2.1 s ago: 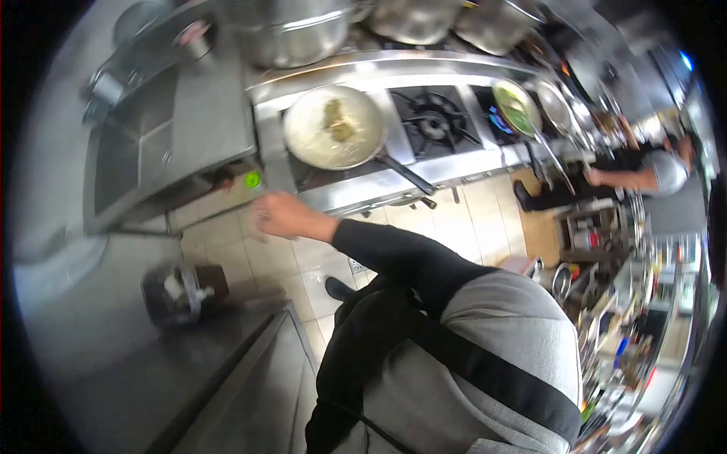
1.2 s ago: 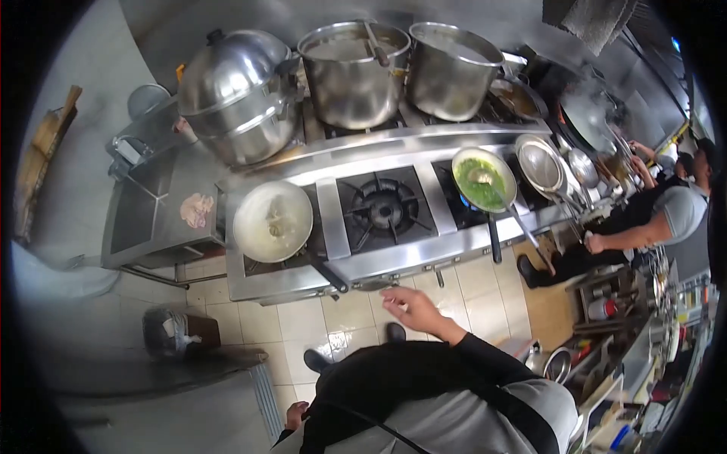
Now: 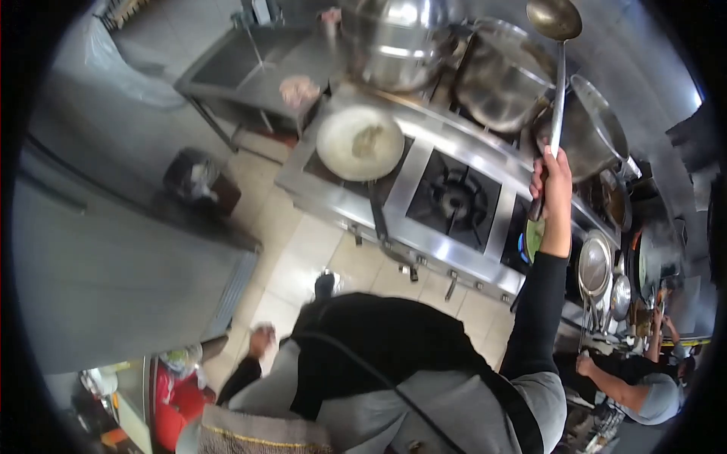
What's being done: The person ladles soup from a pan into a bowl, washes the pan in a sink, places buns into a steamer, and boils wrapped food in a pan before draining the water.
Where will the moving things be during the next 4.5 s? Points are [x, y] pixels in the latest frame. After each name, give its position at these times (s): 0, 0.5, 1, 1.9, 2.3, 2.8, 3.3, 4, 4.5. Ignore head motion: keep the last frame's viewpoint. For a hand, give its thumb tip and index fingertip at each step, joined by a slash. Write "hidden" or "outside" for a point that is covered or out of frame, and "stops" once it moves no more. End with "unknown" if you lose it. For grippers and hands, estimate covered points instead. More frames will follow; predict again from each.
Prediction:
long steel stock ladle with dark grip: [559, 100] [392, 168] [370, 175] [393, 163] [399, 158] [437, 129] [538, 38] [538, 71] [538, 71]
left hand: [274, 339]/[276, 333] [265, 275]/[265, 275] [265, 305]/[264, 304] [265, 303]/[264, 302] [266, 300]/[266, 299] [258, 285]/[261, 286] [291, 330]/[289, 329] [277, 328]/[272, 330] [385, 304]/[385, 305]
right hand: [548, 147]/[542, 148] [427, 246]/[435, 234] [397, 244]/[405, 229] [413, 214]/[422, 203] [413, 222]/[423, 211] [422, 219]/[427, 215] [529, 59]/[537, 55] [448, 269]/[457, 258] [551, 321]/[567, 317]

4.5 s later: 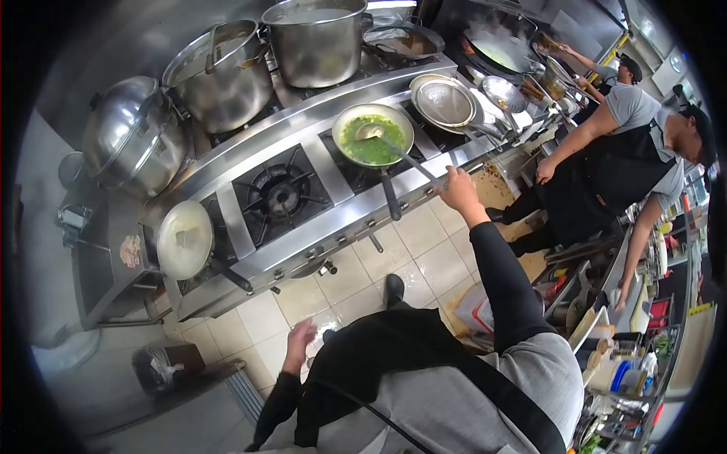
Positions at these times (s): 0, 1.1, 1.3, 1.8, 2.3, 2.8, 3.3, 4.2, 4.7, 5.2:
frying pan of green soup with black handle: [373, 136] [374, 134] [375, 134] [375, 135] [374, 134] [375, 133] [376, 134] [406, 210] [427, 285] [429, 351]
long steel ladle with brown wooden grip: [407, 158] [412, 165] [419, 141] [427, 173] [412, 127] [417, 159] [405, 150] [423, 270] [457, 334] [400, 427]
left hand: [306, 323]/[311, 322] [388, 185]/[390, 198] [384, 186]/[391, 193] [382, 183]/[392, 187] [383, 186]/[390, 191] [389, 184]/[392, 189] [393, 192]/[386, 193] [359, 287]/[354, 281] [354, 345]/[350, 338] [343, 405]/[340, 397]
right hand: [438, 188]/[449, 168] [457, 189]/[450, 176] [459, 167]/[455, 155] [453, 201]/[452, 193] [439, 152]/[439, 143] [460, 180]/[455, 165] [436, 176]/[434, 168] [431, 330]/[441, 313] [437, 387]/[451, 377] outside

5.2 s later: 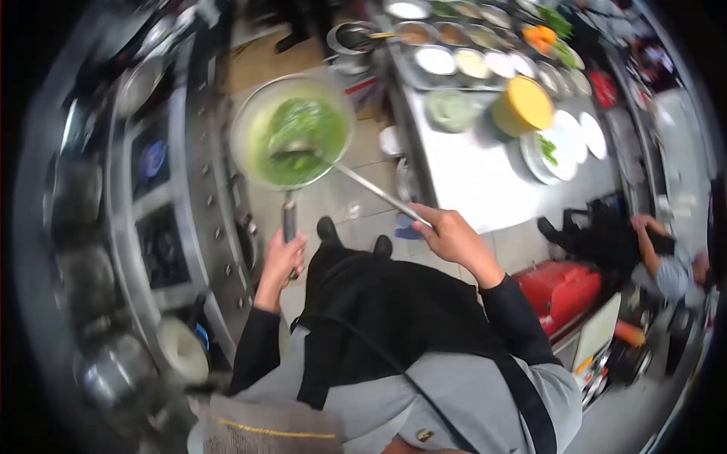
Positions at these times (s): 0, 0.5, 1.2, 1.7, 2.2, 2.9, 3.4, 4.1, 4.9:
frying pan of green soup with black handle: [292, 133] [428, 81] [502, 127] [446, 134] [426, 140] [453, 147] [458, 141] [459, 127] [489, 132]
long steel ladle with brown wooden grip: [358, 180] [524, 100] [559, 121] [512, 112] [498, 126] [492, 156] [552, 163] [567, 159] [564, 180]
white bowl with chopped greens: [553, 152] [553, 152] [553, 152] [547, 152] [481, 182] [502, 192] stops
left hand: [305, 238]/[297, 238] [366, 227]/[355, 219] [487, 263]/[478, 260] [454, 282]/[446, 279] [438, 280]/[427, 277] [443, 286]/[433, 282] [439, 278]/[429, 276] [428, 269]/[415, 264] [443, 261]/[432, 249]
right hand: [418, 224]/[413, 205] [579, 160]/[590, 146] [615, 216]/[614, 214] [563, 163]/[563, 152] [516, 177]/[508, 170] [560, 206]/[553, 185] [602, 197]/[601, 185] [619, 210]/[620, 196] [614, 233]/[617, 217]

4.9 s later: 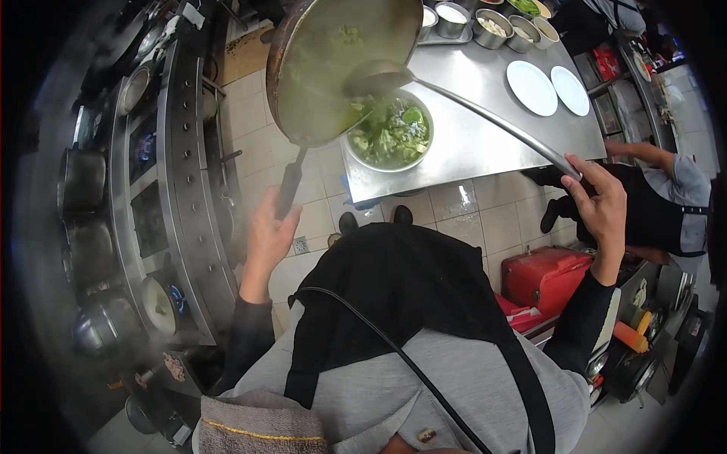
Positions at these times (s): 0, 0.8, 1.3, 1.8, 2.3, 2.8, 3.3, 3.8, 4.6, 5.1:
frying pan of green soup with black handle: [341, 68] [338, 60] [357, 58] [375, 68] [387, 66] [345, 64] [228, 98] [109, 241] [177, 427] [206, 400]
long steel ladle with brown wooden grip: [471, 108] [458, 71] [483, 76] [471, 128] [471, 138] [470, 100] [353, 94] [142, 197] [126, 336] [146, 365]
left hand: [297, 206]/[287, 193] [301, 198]/[293, 192] [306, 197]/[298, 187] [307, 195]/[297, 180] [311, 195]/[301, 179] [326, 189]/[316, 180] [269, 232]/[267, 223] [191, 295]/[188, 291] [181, 409]/[182, 410] [213, 384]/[215, 384]
right hand: [569, 179]/[572, 155] [549, 148]/[547, 121] [552, 165]/[554, 140] [547, 199]/[549, 177] [548, 211]/[550, 189] [540, 188]/[534, 172] [404, 209]/[415, 202] [233, 256]/[236, 238] [137, 323]/[137, 315] [156, 376]/[156, 372]

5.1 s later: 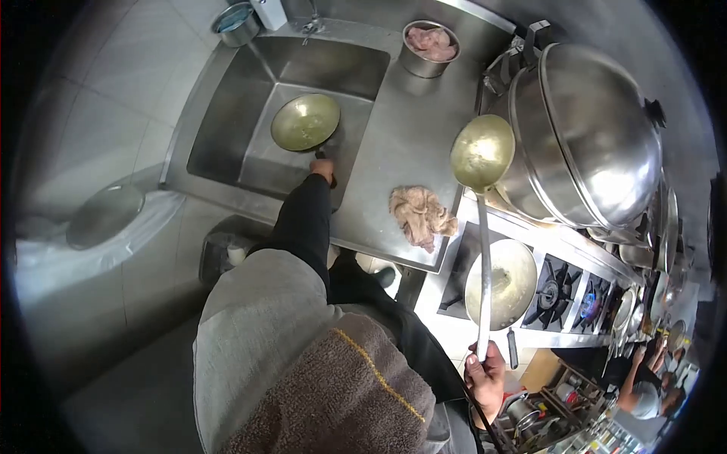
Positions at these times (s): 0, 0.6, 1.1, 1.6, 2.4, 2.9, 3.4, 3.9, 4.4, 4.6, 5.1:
long steel ladle with brown wooden grip: [485, 244] [391, 227] [306, 135] [271, 109] [268, 118] [266, 124] [284, 118] [286, 122] [287, 120] [286, 117] [274, 126]
left hand: [330, 168]/[327, 167] [296, 41]/[295, 44] [270, 3]/[273, 1] [310, 62]/[308, 58] [303, 64]/[293, 75] [306, 68]/[297, 81] [306, 76]/[307, 76] [303, 72]/[306, 74] [308, 65]/[312, 62] [301, 51]/[298, 47] [318, 68]/[316, 77]
right hand: [468, 357]/[472, 352] [380, 303]/[382, 285] [286, 175]/[289, 179] [251, 127]/[257, 132] [244, 160]/[245, 165] [243, 159]/[247, 164] [260, 158]/[261, 162] [265, 154]/[268, 158] [267, 160]/[270, 159] [267, 158]/[270, 158] [256, 168]/[260, 166]

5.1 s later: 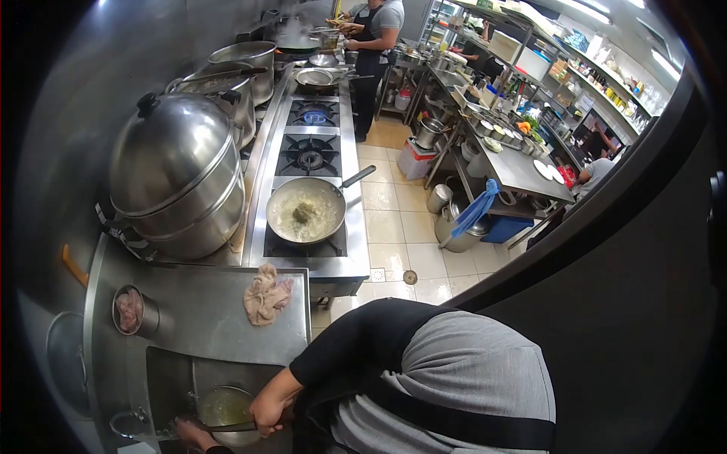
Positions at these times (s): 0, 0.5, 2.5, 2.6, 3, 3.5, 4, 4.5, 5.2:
long steel ladle with brown wooden grip: [227, 428] [221, 401] [230, 421] [232, 419] [224, 411] [223, 410] [231, 408] [239, 411] [236, 425]
left hand: [175, 411]/[184, 412] [184, 405]/[181, 400] [178, 418]/[188, 423] [182, 412]/[191, 416] [193, 411]/[192, 410] [177, 420]/[178, 416] [186, 425]/[174, 419] [205, 418]/[188, 412] [193, 414]/[203, 419]
right hand: [267, 435]/[265, 434] [264, 398]/[244, 394] [266, 418]/[254, 414] [267, 418]/[256, 415] [275, 392]/[250, 395] [273, 389]/[246, 390] [258, 408]/[261, 409] [266, 405]/[261, 401] [266, 411]/[256, 403]

